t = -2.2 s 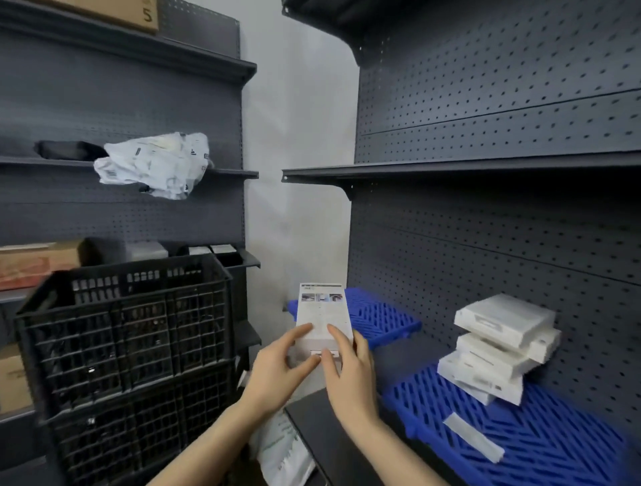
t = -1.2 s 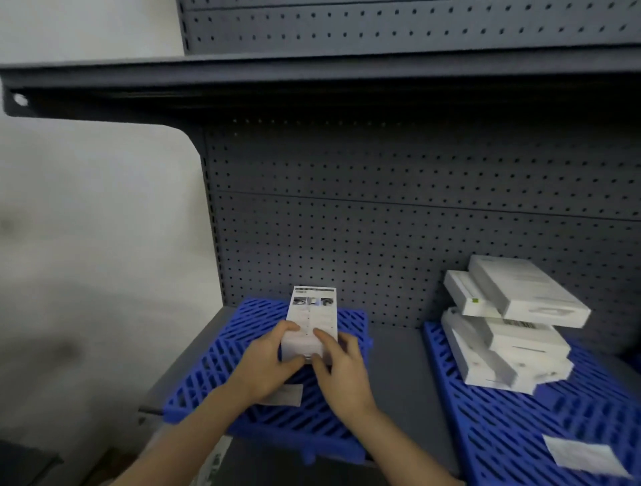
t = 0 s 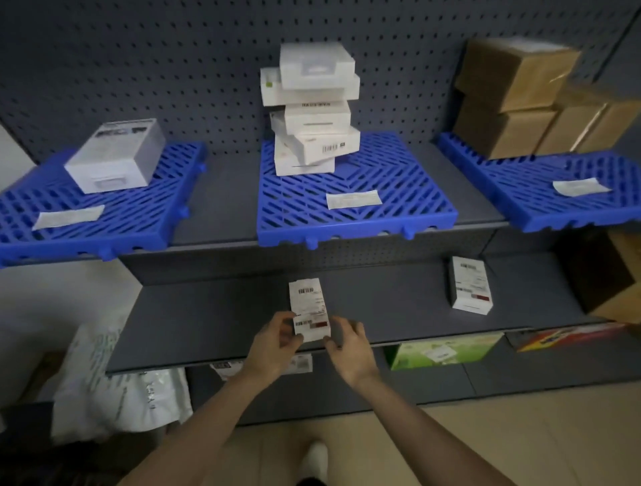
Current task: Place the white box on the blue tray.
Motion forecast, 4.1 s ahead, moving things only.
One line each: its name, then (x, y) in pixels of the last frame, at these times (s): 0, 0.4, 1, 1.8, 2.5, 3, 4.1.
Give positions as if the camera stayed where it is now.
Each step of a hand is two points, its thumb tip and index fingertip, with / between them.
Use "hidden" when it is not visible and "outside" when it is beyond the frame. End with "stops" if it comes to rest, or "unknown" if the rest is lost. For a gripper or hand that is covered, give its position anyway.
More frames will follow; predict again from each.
white box with barcode label and red mark: (309, 309) (307, 305) (285, 324) (66, 245) (109, 136) (78, 119) hidden
left hand: (299, 338)/(297, 319) (312, 331)/(307, 310) (283, 363)/(281, 334) (16, 353)/outside (57, 152)/(53, 124) (14, 123)/(11, 95) (539, 337)/(557, 313)
right hand: (327, 336)/(329, 313) (317, 332)/(320, 312) (298, 363)/(297, 327) (39, 349)/(37, 275) (79, 167)/(76, 118) (84, 160)/(83, 99) (595, 350)/(607, 312)

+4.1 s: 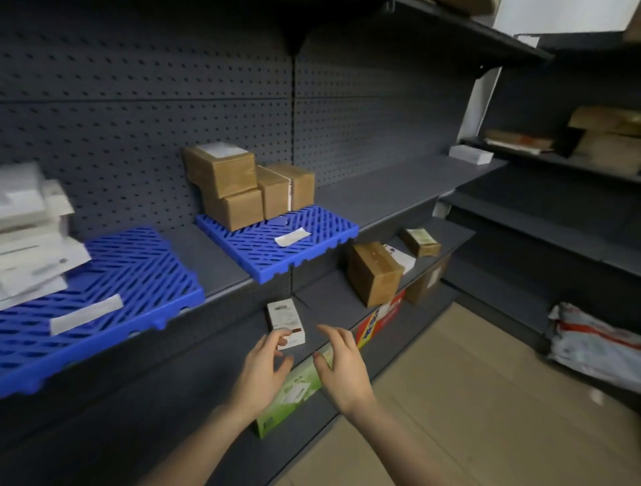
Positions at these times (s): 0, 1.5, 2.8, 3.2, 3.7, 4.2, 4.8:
white box with barcode label and red mark: (285, 322) (288, 325) outside outside outside outside hidden
left hand: (290, 359)/(294, 336) (292, 355)/(286, 325) unknown
right hand: (316, 353)/(315, 323) (307, 342)/(299, 317) outside outside outside outside (548, 383)/(532, 336)

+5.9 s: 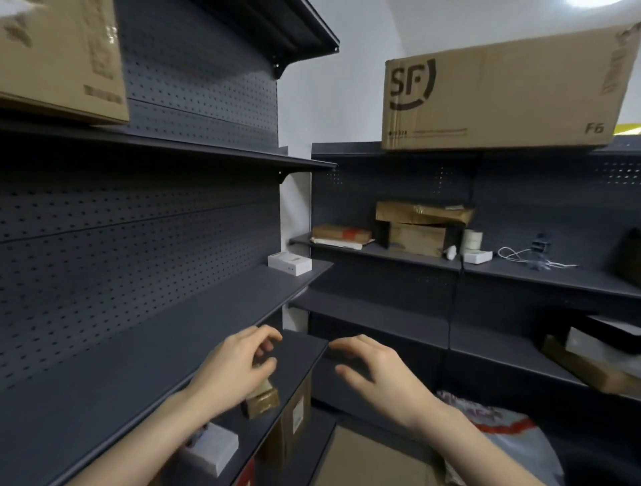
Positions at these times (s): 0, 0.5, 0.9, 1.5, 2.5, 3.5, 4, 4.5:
white box with red-striped shipping label: (289, 263) (289, 263) (289, 263) (292, 260) (244, 309) hidden hidden hidden
left hand: (275, 360)/(283, 341) (327, 279)/(329, 268) (319, 259)/(315, 246) (302, 267)/(290, 256) (270, 331)/(244, 314) unknown
right hand: (337, 365)/(328, 343) (363, 277)/(354, 267) (339, 263)/(333, 257) (304, 269)/(294, 255) (273, 319)/(249, 302) unknown

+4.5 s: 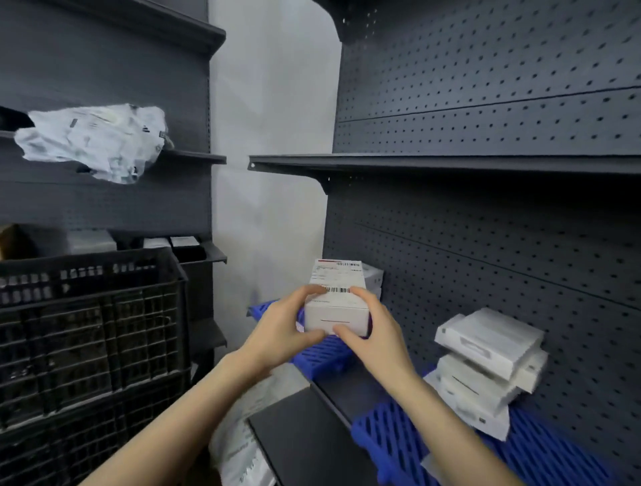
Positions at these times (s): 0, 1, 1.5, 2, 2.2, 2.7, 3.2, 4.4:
white box with red-striped shipping label: (337, 296) (353, 264) (357, 267) stops
left hand: (322, 334)/(325, 292) (322, 273)/(327, 247) (410, 388)/(425, 379) unknown
right hand: (337, 325)/(351, 287) (340, 277)/(367, 260) (442, 470)/(479, 454) unknown

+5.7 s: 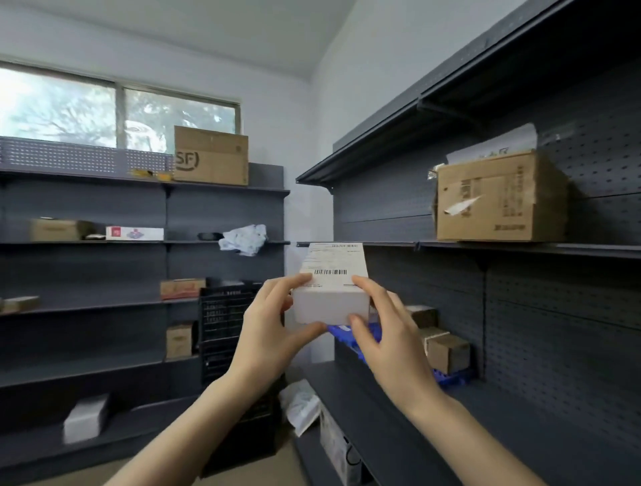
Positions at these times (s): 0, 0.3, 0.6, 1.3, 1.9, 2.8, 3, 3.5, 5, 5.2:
white box with barcode shipping label: (333, 283) (275, 311) (262, 310) (297, 283) (323, 270) (330, 271) stops
left hand: (324, 329)/(313, 278) (266, 344)/(258, 306) (256, 334)/(251, 307) (289, 292)/(290, 280) (317, 276)/(318, 267) (323, 277)/(324, 268) (322, 274)/(323, 269) (341, 314)/(347, 311) outside outside
right hand: (351, 314)/(352, 275) (285, 331)/(286, 304) (270, 325)/(271, 305) (301, 291)/(301, 279) (326, 274)/(325, 266) (331, 278)/(334, 268) (331, 279)/(333, 268) (345, 317)/(350, 316) outside outside

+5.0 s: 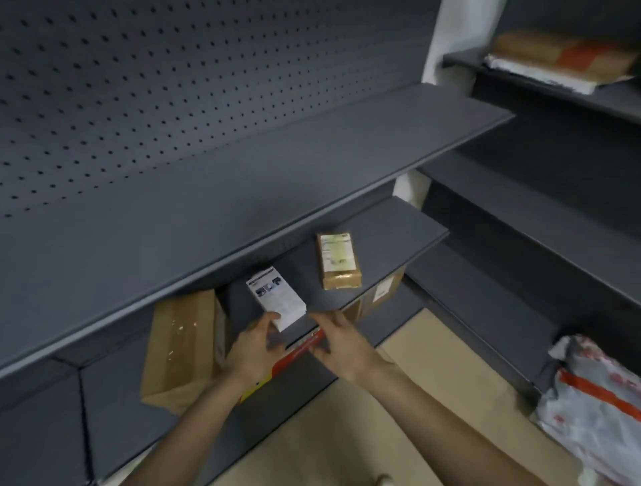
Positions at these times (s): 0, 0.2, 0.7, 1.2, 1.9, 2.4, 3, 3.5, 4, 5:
white box with small product pictures: (275, 298) (275, 298) (277, 292) (273, 317) outside hidden hidden hidden hidden hidden
left hand: (284, 345)/(280, 319) (293, 334)/(285, 313) (285, 318)/(277, 295) (290, 357)/(277, 330) outside unknown
right hand: (312, 343)/(308, 308) (317, 322)/(311, 292) (289, 310)/(285, 291) (305, 338)/(288, 323) outside unknown

